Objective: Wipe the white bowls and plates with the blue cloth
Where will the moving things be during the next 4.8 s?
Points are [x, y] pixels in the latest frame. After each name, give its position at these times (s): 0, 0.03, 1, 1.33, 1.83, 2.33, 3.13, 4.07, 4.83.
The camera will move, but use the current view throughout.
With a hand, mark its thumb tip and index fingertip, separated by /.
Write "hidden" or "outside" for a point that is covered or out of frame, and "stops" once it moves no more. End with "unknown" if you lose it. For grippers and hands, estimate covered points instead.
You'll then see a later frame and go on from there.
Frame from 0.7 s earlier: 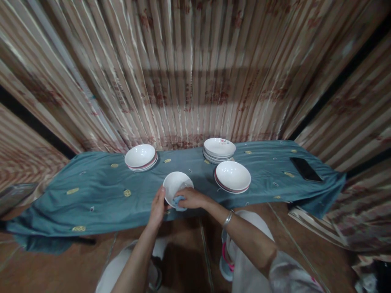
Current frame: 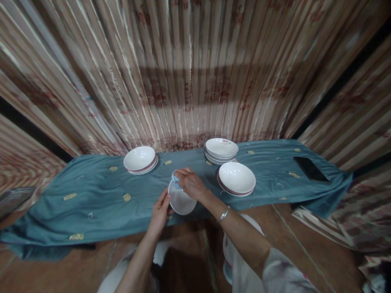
white bowl with red flowers: [182, 198] [182, 197] [172, 182] [171, 183] [175, 180] [176, 189] [174, 189] [164, 201] [165, 198]
blue cloth: [177, 181] [177, 181] [181, 206] [179, 184] [187, 184] [195, 184] [167, 194] [167, 192] [179, 190]
left hand: [173, 193]/[171, 188] [173, 193]/[171, 188] [166, 188]/[161, 182] [173, 191]/[164, 181] [162, 188]/[153, 181] [156, 191]/[158, 185] [166, 190]/[169, 183] [161, 191]/[164, 187] [153, 191]/[154, 190]
right hand: [178, 180]/[175, 180] [179, 179]/[176, 179] [180, 200]/[182, 204] [178, 174]/[176, 180] unknown

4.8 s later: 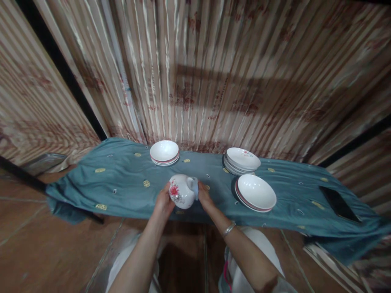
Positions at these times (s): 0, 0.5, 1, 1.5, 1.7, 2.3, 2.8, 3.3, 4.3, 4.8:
blue cloth: [194, 188] [185, 201] [179, 195] [177, 186] [187, 183] [191, 188] [192, 190] [197, 188] stops
left hand: [173, 182]/[175, 181] [171, 183]/[177, 177] [175, 183]/[179, 181] [174, 180]/[180, 182] [175, 180]/[180, 183] [175, 178]/[179, 178] [176, 176]/[180, 177] stops
right hand: [197, 180]/[190, 181] [187, 202]/[195, 188] [182, 204]/[176, 187] [177, 183]/[173, 175] [186, 174]/[179, 172] [195, 184]/[196, 177] [195, 190]/[189, 182] [203, 192]/[197, 180] [204, 191]/[197, 181] [205, 184]/[198, 176]

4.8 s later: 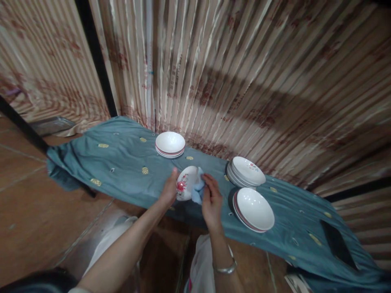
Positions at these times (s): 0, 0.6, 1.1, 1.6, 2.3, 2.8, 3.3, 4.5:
white bowl with red flowers: [185, 184] [186, 187] [188, 188] [187, 186] [182, 173] [187, 174] [193, 183] [180, 176]
blue cloth: [198, 187] [191, 178] [202, 189] [200, 183] [186, 182] [182, 181] [196, 179] [192, 185]
right hand: [205, 187]/[199, 177] [193, 171]/[188, 165] [198, 177]/[192, 177] [198, 174]/[192, 174] [186, 184]/[197, 172] [179, 186]/[183, 170] [198, 179]/[200, 165] [198, 175]/[192, 172]

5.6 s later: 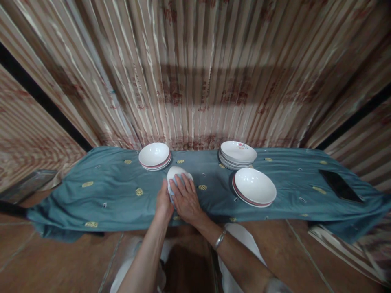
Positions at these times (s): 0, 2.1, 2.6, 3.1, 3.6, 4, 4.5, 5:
white bowl with red flowers: [178, 181] [174, 183] [178, 180] [187, 177] [190, 184] [193, 185] stops
blue cloth: [173, 192] [189, 194] [178, 215] [201, 199] [211, 190] [210, 192] [209, 186] [208, 184]
left hand: [166, 180]/[173, 177] [160, 179]/[165, 172] [173, 176]/[175, 178] [191, 184]/[191, 187] [201, 197]/[205, 194] [204, 202]/[206, 187] [195, 197]/[176, 180] [198, 201]/[182, 183]
right hand: [173, 196]/[170, 182] [190, 180]/[183, 183] [168, 198]/[169, 212] [193, 188]/[191, 197] [205, 176]/[203, 180] [208, 182]/[207, 185] [209, 179]/[209, 180] [210, 175]/[210, 172]

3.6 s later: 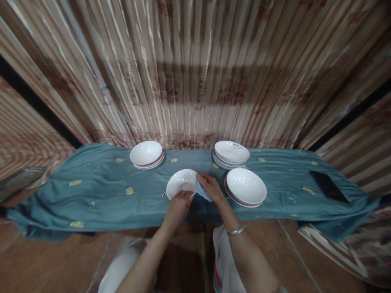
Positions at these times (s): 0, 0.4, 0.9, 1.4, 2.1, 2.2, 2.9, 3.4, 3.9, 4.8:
blue cloth: [202, 190] [202, 192] [201, 186] [200, 184] [189, 178] [183, 178] [178, 195] [189, 183] [184, 197] [204, 189]
left hand: [192, 197]/[196, 194] [195, 202]/[197, 187] [186, 197]/[167, 180] [189, 201]/[174, 183] [189, 200]/[174, 181] [190, 200]/[175, 181] [188, 202]/[175, 183] [189, 202]/[175, 183] [189, 203]/[175, 183] [186, 200]/[171, 182]
right hand: [197, 176]/[195, 180] [201, 182]/[199, 185] [201, 179]/[202, 180] [202, 175]/[203, 172] [194, 175]/[190, 173] [188, 174]/[185, 170] [181, 196]/[171, 191] [191, 184]/[186, 182] [180, 194]/[177, 197] [201, 179]/[198, 176]

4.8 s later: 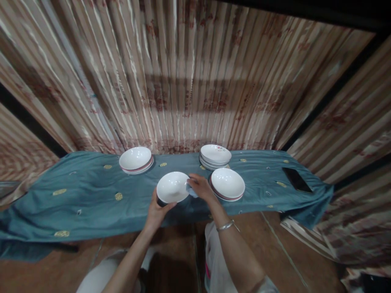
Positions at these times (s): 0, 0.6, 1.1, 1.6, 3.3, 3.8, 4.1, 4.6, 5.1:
white bowl with red flowers: [173, 187] [217, 173] [228, 178] [228, 180] [228, 183] stops
blue cloth: [191, 189] [235, 177] [244, 186] [241, 186] [152, 173] [151, 171] [160, 181] [177, 201] [183, 184]
white bowl: [135, 158] [135, 158] [135, 158] [135, 158] [135, 160] [133, 157] [146, 164] [163, 183] [166, 186]
left hand: [175, 201]/[161, 185] [219, 188]/[202, 166] [230, 193]/[218, 174] [228, 195]/[217, 177] unknown
right hand: [188, 180]/[186, 178] [235, 168]/[233, 162] [244, 176]/[243, 171] [242, 179]/[243, 171] [147, 163]/[150, 161] [147, 162]/[149, 156] unknown

